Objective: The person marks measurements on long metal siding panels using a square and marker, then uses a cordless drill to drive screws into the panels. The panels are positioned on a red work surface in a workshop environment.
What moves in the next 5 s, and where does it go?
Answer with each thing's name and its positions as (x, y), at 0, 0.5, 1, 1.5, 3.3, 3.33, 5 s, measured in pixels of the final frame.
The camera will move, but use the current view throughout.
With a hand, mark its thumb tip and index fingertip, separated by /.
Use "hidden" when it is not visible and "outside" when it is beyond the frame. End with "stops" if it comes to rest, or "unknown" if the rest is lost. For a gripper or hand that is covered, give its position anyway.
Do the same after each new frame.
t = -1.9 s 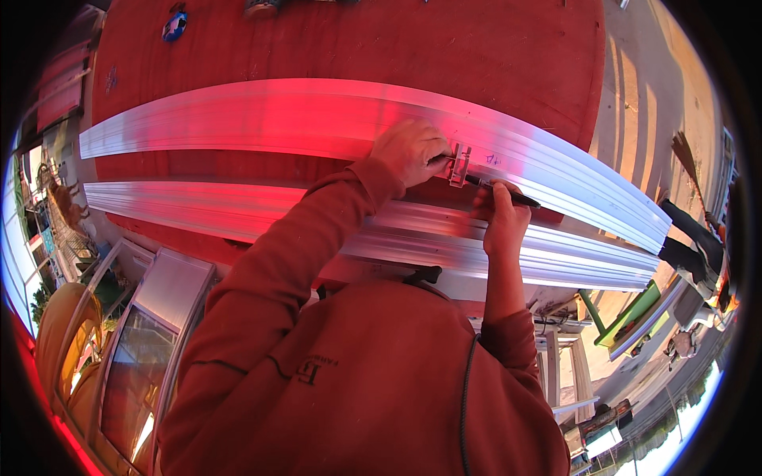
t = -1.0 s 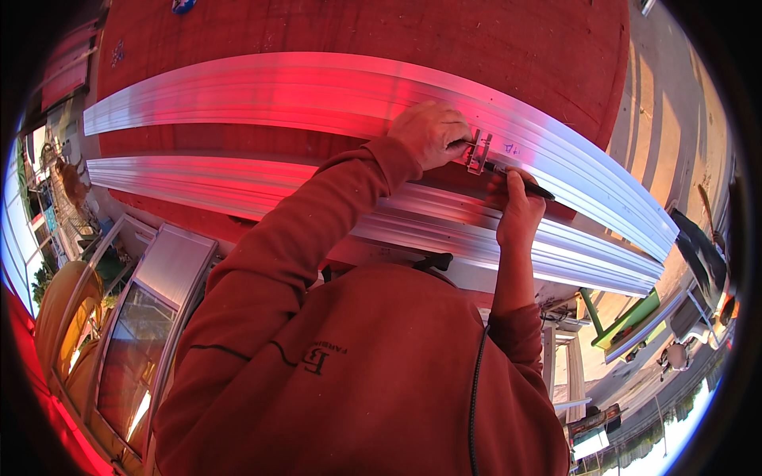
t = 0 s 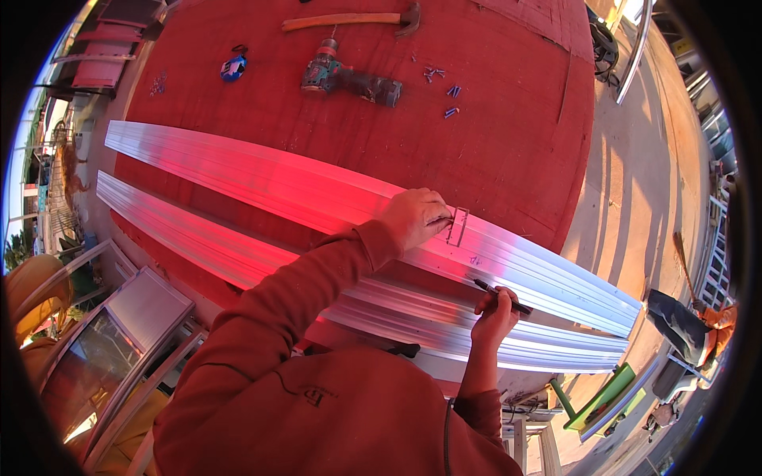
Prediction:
black marker pen: (502, 297) (471, 292) (397, 353) (444, 409) (459, 83) stops
small aluminum profile offcut template: (457, 226) (467, 161) stops
green and red cordless drill: (339, 77) (339, 77) (339, 77) (339, 77) (316, 81) (312, 81) (338, 413)
black marker cap: (438, 219) (421, 258) (397, 310) (362, 376) hidden hidden hidden
left hand: (444, 221)/(444, 216) (494, 259)/(502, 242) (375, 329)/(369, 357) (300, 327)/(305, 355) (246, 254)/(248, 254) (245, 258)/(247, 260) (293, 324)/(290, 318)
right hand: (502, 290)/(498, 287) (459, 290)/(459, 280) (385, 345)/(396, 337) (505, 431)/(460, 426) (368, 104)/(380, 71) (363, 102)/(379, 71) (345, 402)/(358, 393)

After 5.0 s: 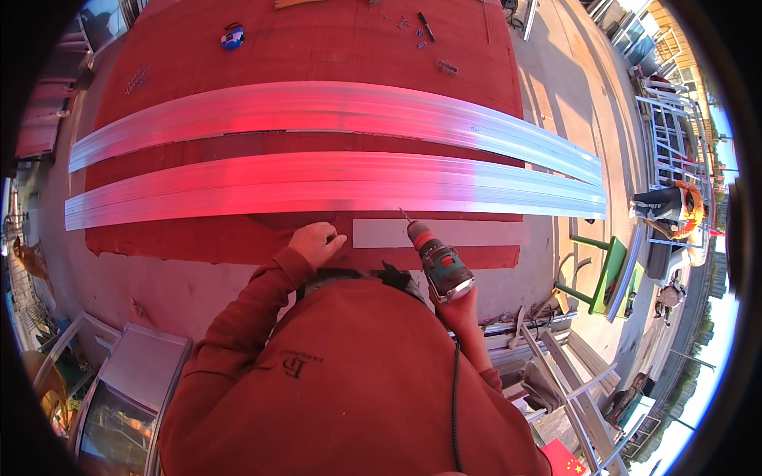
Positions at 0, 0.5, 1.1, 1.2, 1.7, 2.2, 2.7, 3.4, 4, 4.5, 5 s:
green and red cordless drill: (442, 264) (519, 235) (523, 201) (517, 203) (503, 201) (504, 198) (484, 175) (483, 184) (478, 183) (475, 172) (474, 176)
left hand: (339, 241)/(331, 241) (386, 176)/(368, 151) (451, 210)/(440, 168) (459, 213)/(447, 169) (457, 205)/(443, 165) (461, 202)/(451, 168) (527, 212)/(534, 205) (524, 212)/(531, 197) (517, 210)/(524, 197) stops
right hand: (425, 288)/(432, 273) (493, 266)/(497, 248) (514, 249)/(515, 237) (513, 254)/(516, 241) (508, 253)/(509, 234) (510, 254)/(509, 230) (514, 246)/(508, 230) (521, 249)/(520, 235) (515, 251)/(513, 235) (511, 243)/(507, 228) (512, 244)/(507, 229)

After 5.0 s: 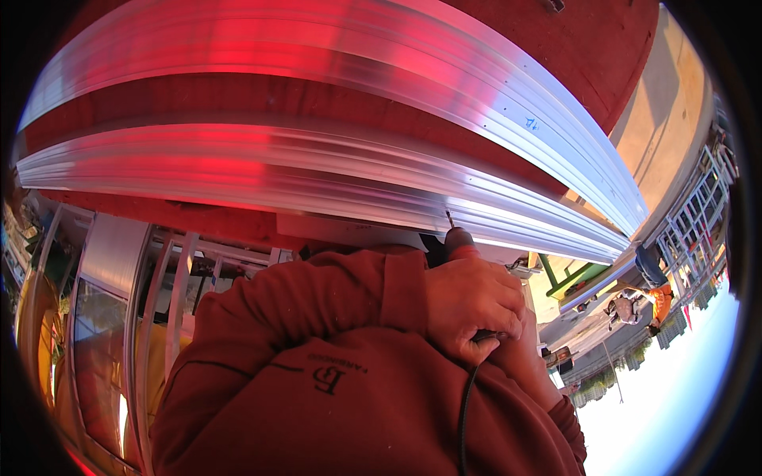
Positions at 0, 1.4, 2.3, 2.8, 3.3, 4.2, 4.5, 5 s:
green and red cordless drill: (469, 265) (460, 263) (462, 265) (465, 264) (467, 264) (467, 243) (478, 302) (482, 300)
long narrow ribbed aluminum panel: (312, 192) (312, 192) (312, 192) (312, 192) (312, 192) (312, 192) (329, 202) (311, 185)
left hand: (490, 337)/(513, 337) (474, 331)/(507, 330) (471, 334)/(503, 333) (481, 333)/(512, 335) (484, 332)/(515, 334) (487, 313)/(515, 311) (475, 299)/(500, 272) (445, 232)/(467, 189)
right hand: (471, 325)/(480, 304) (463, 315)/(475, 279) (460, 317)/(472, 278) (471, 319)/(477, 287) (470, 318)/(476, 294) (475, 307)/(479, 276) (471, 328)/(489, 283) (472, 333)/(486, 298)

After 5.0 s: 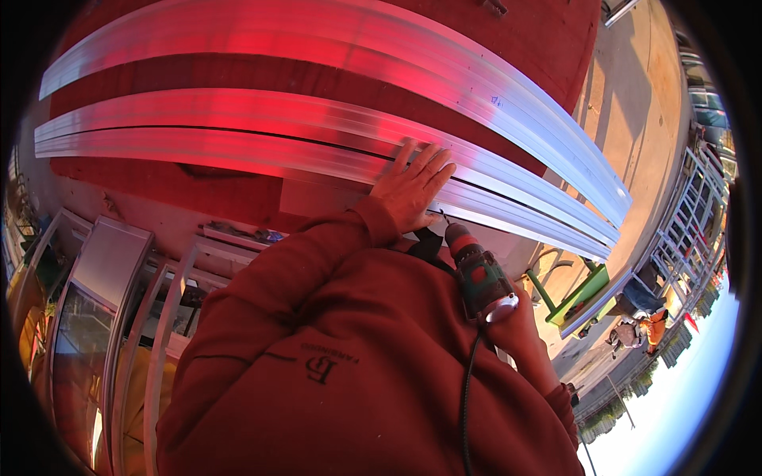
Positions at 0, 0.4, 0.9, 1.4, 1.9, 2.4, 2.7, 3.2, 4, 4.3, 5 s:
green and red cordless drill: (480, 274) (475, 268) (476, 267) (469, 251) (467, 254) (466, 253) (466, 255) (466, 253) (463, 246) stops
left hand: (436, 216)/(451, 166) (435, 211)/(451, 162) (435, 209)/(451, 164) (491, 295)/(513, 279) (492, 310)/(509, 300) (488, 313)/(506, 304) (486, 314)/(502, 308) (490, 310)/(509, 300) (491, 296)/(508, 286) stops
right hand: (475, 311)/(484, 271) (465, 307)/(480, 263) (466, 307)/(479, 262) (470, 306)/(484, 274) (474, 311)/(484, 284) (474, 308)/(480, 289) (474, 308)/(480, 290) (476, 309)/(481, 290) (474, 299)/(478, 279) (472, 301)/(474, 282) (474, 302)/(481, 284)

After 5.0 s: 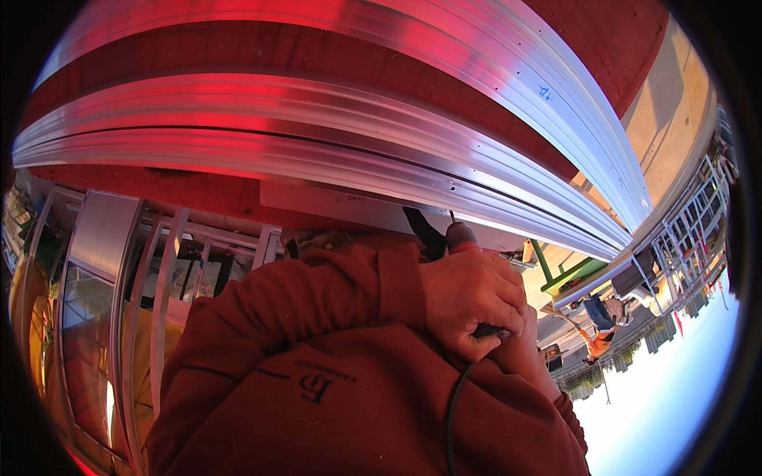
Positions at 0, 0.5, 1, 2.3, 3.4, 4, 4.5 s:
green and red cordless drill: (472, 261) (468, 259) (479, 279) (499, 239) (504, 237) stops
long narrow ribbed aluminum panel: (304, 159) (300, 167) (286, 176) (294, 172) stops
left hand: (489, 336)/(516, 331) (487, 329)/(509, 331) (488, 355)/(513, 360) (520, 320)/(543, 318) (527, 321)/(551, 316) (534, 331)/(563, 317) (535, 331)/(563, 317)
right hand: (473, 319)/(483, 301) (468, 319)/(477, 295) (470, 326)/(485, 303) (490, 296)/(504, 275) (495, 298)/(513, 269) (496, 306)/(516, 264) (514, 303)/(519, 266)

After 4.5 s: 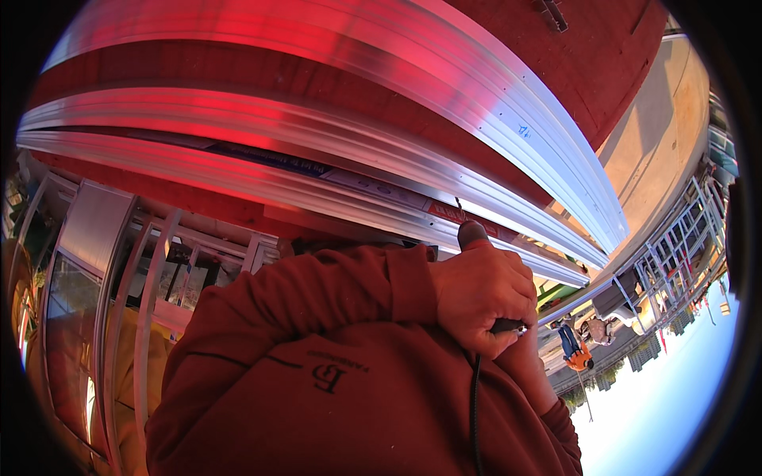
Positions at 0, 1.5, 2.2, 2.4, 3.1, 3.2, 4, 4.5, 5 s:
green and red cordless drill: (482, 258) (482, 257) (480, 258) (478, 259) (479, 254) (480, 254) (480, 248) (473, 235) (485, 264)
right hand: (488, 314)/(493, 282) (478, 319)/(489, 295) (475, 320)/(487, 294) (474, 320)/(487, 295) (480, 319)/(487, 288) (480, 320)/(488, 285) (471, 313)/(479, 290) (471, 295)/(480, 275) (476, 321)/(493, 296)

